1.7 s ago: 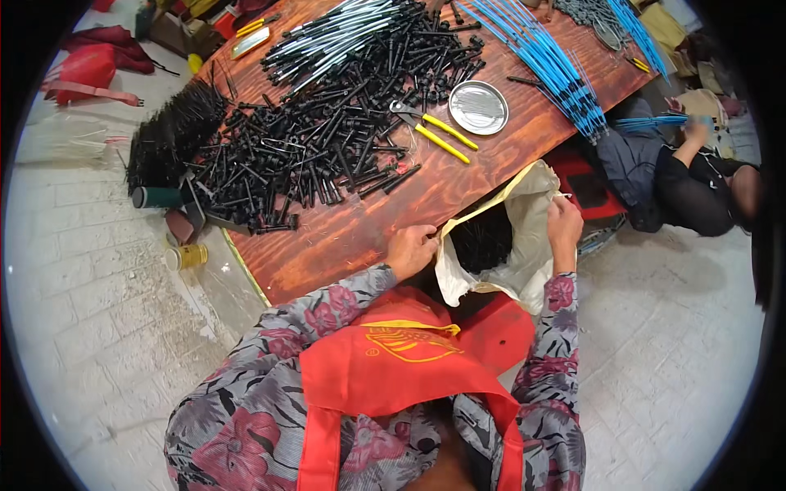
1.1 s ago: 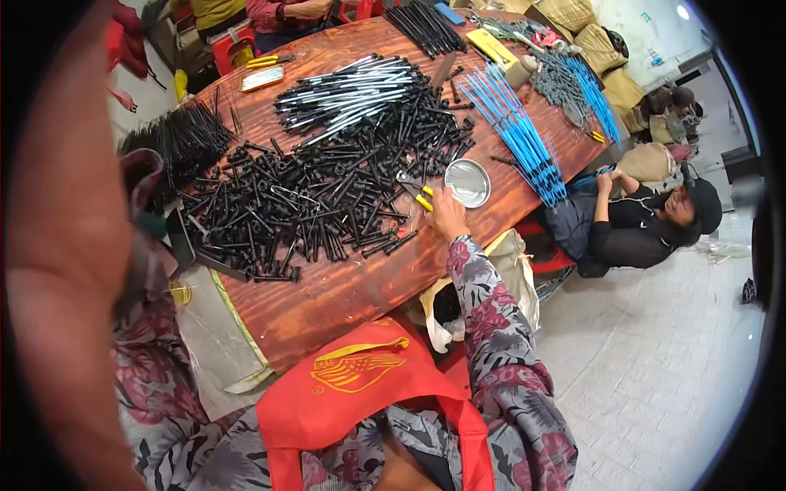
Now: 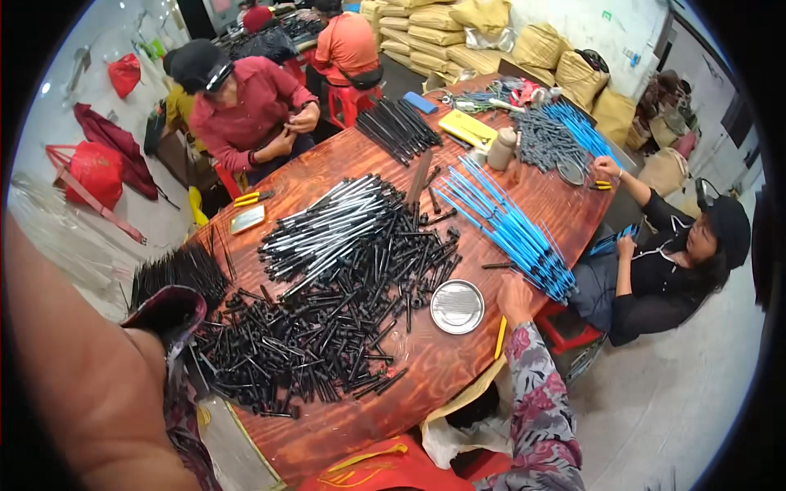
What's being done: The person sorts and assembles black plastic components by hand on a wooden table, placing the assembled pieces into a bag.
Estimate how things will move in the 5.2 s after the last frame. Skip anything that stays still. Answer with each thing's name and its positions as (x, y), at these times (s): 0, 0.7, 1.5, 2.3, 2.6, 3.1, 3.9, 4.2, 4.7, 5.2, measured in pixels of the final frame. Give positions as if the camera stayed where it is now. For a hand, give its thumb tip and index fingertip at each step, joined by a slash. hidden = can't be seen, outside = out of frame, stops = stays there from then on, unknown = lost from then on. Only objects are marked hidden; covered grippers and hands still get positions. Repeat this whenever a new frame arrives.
pile of black plastic parts: (329, 325) (329, 325) (329, 322) (347, 324) (337, 327) (311, 333) (299, 348) (294, 355) stops
bundle of silver rods with black ends: (329, 231) (329, 231) (329, 231) (328, 221) (318, 224) (308, 254) stops
handful of black plastic parts: hidden hidden hidden hidden hidden hidden (316, 304) (377, 342) (495, 405) hidden
left hand: (269, 301)/outside (342, 228)/(336, 198) (388, 271)/(388, 250) (339, 241)/(336, 212) (330, 244)/(324, 217) (346, 321)/(320, 297) (313, 284)/(318, 284) (386, 315)/(385, 308) (498, 398)/(489, 387) (394, 408)/(408, 398)
right hand: (504, 285)/(507, 276) (463, 217)/(468, 216) (423, 197)/(427, 192) (401, 237)/(410, 228) (378, 268)/(385, 255) (398, 259)/(413, 249) (325, 292)/(328, 288) (398, 323)/(398, 315) (515, 394)/(513, 388) (411, 344)/(419, 326)

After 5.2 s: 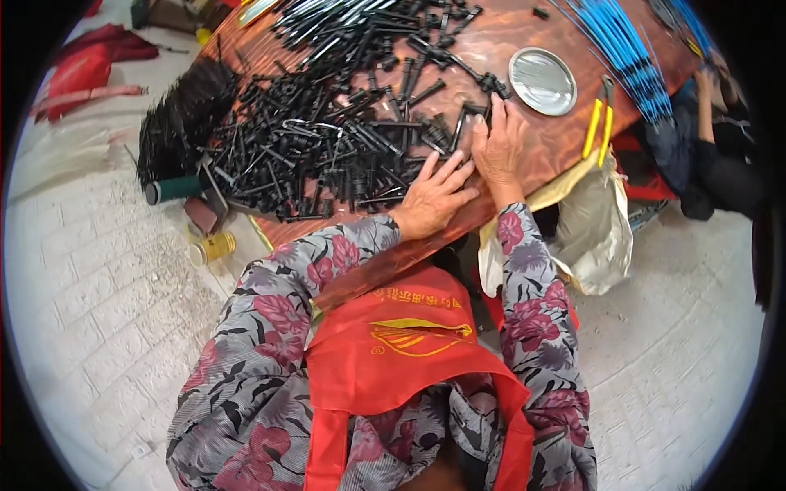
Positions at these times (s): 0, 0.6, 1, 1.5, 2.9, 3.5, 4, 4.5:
pile of black plastic parts: (332, 135) (321, 132) (311, 135) (290, 146) (307, 111) (312, 117) stops
handful of black plastic parts: hidden hidden hidden hidden (370, 92) (514, 146) (554, 234) hidden
bent metal wire tool: (312, 128) (312, 128) (312, 120) (232, 262) (245, 246) stops
left hand: (455, 204)/(474, 192) (353, 198)/(334, 178) (329, 188)/(317, 176) (250, 254)/(254, 243) (370, 102)/(353, 95) (516, 160)/(503, 138) (556, 245)/(553, 232) (414, 237)/(414, 232)
right hand: (481, 119)/(493, 97) (406, 122)/(423, 93) (341, 117)/(347, 111) (278, 259)/(275, 251) (380, 89)/(385, 72) (547, 162)/(542, 132) (584, 229)/(575, 226) (420, 232)/(431, 182)

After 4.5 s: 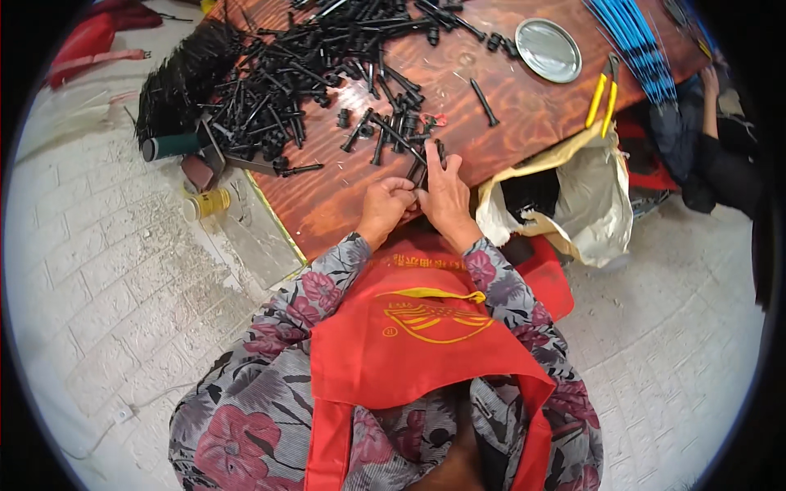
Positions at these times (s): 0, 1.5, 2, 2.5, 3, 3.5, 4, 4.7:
handful of black plastic parts: hidden hidden hidden hidden hidden (361, 74) (522, 122) (533, 183)
small red-tipped tool: (437, 120) (563, 59) (568, 65) stops
left hand: (413, 195)/(413, 190) (369, 148)/(331, 110) (377, 146)/(338, 105) (356, 147)/(317, 124) (343, 102)/(367, 120) (332, 64)/(360, 58) (507, 138)/(510, 127) (523, 182)/(523, 161)
right hand: (419, 190)/(433, 139) (565, 65)/(573, 68) (468, 125)/(486, 85) (377, 42)/(382, 14) (352, 38)/(362, 19) (344, 63)/(353, 47) (536, 137)/(555, 126) (554, 170)/(561, 160)

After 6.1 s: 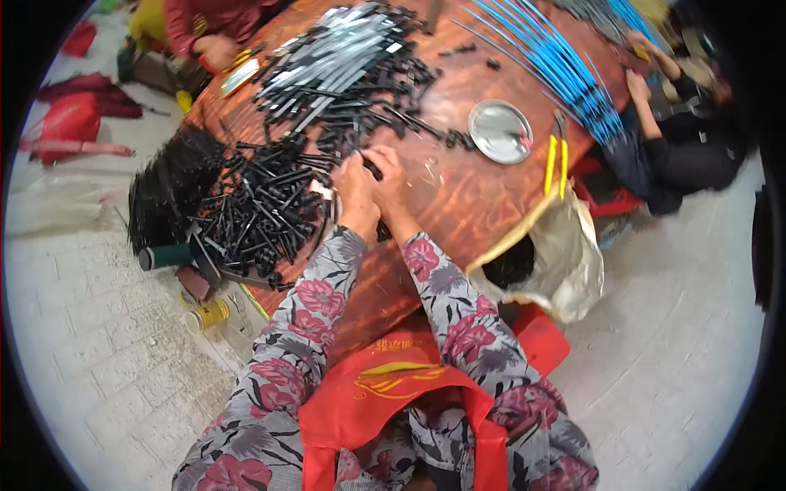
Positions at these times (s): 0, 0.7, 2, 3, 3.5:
handful of black plastic parts: hidden hidden (286, 212) (529, 247) (502, 257)
left hand: (357, 153)/(367, 149) (535, 253)/(532, 244) (256, 209)/(286, 192) (532, 231)/(530, 241) (417, 256)/(424, 253)
right hand: (363, 169)/(366, 152) (546, 259)/(541, 254) (256, 204)/(261, 183) (541, 237)/(544, 232) (533, 228)/(529, 221)

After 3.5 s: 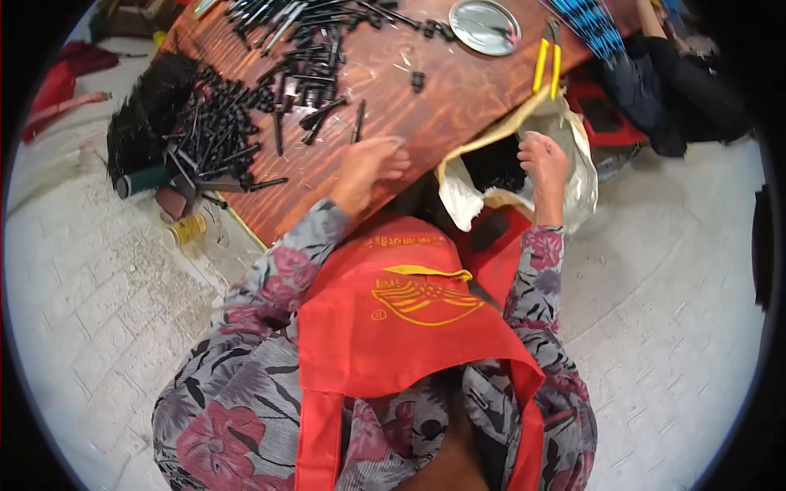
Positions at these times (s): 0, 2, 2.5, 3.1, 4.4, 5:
cream woven sack: (516, 166) (516, 166) (516, 166) (516, 166) (516, 166) (538, 172)
left hand: (404, 147)/(412, 146) (423, 122)/(431, 99) (457, 95)/(452, 9) unknown
right hand: (533, 141)/(529, 133) (586, 172)/(593, 134) unknown

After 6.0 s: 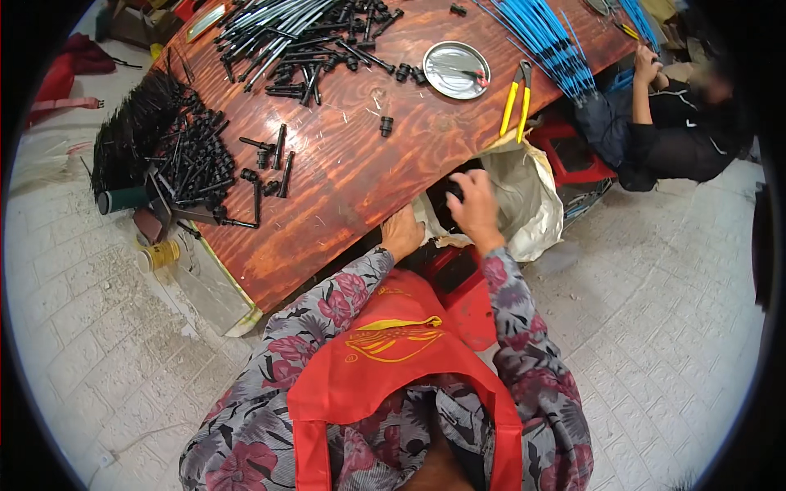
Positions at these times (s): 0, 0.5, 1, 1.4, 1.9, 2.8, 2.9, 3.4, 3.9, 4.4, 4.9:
cream woven sack: (494, 203) (499, 206) (436, 227) stops
left hand: (417, 225)/(408, 202) (416, 244)/(422, 221) (322, 107)/(315, 90) (366, 138)/(367, 113) (342, 105)/(337, 85) (341, 127)/(324, 99) (344, 126)/(324, 98) (350, 125)/(317, 98) unknown
right hand: (440, 198)/(447, 174) (422, 161)/(416, 145) (406, 90)/(401, 71) (423, 128)/(421, 111) (415, 129)/(414, 106) (414, 5)/(433, 1) (396, 19)/(415, 14) (379, 5)/outside (358, 42)/(360, 26) (355, 53)/(352, 33) (353, 39)/(343, 27)

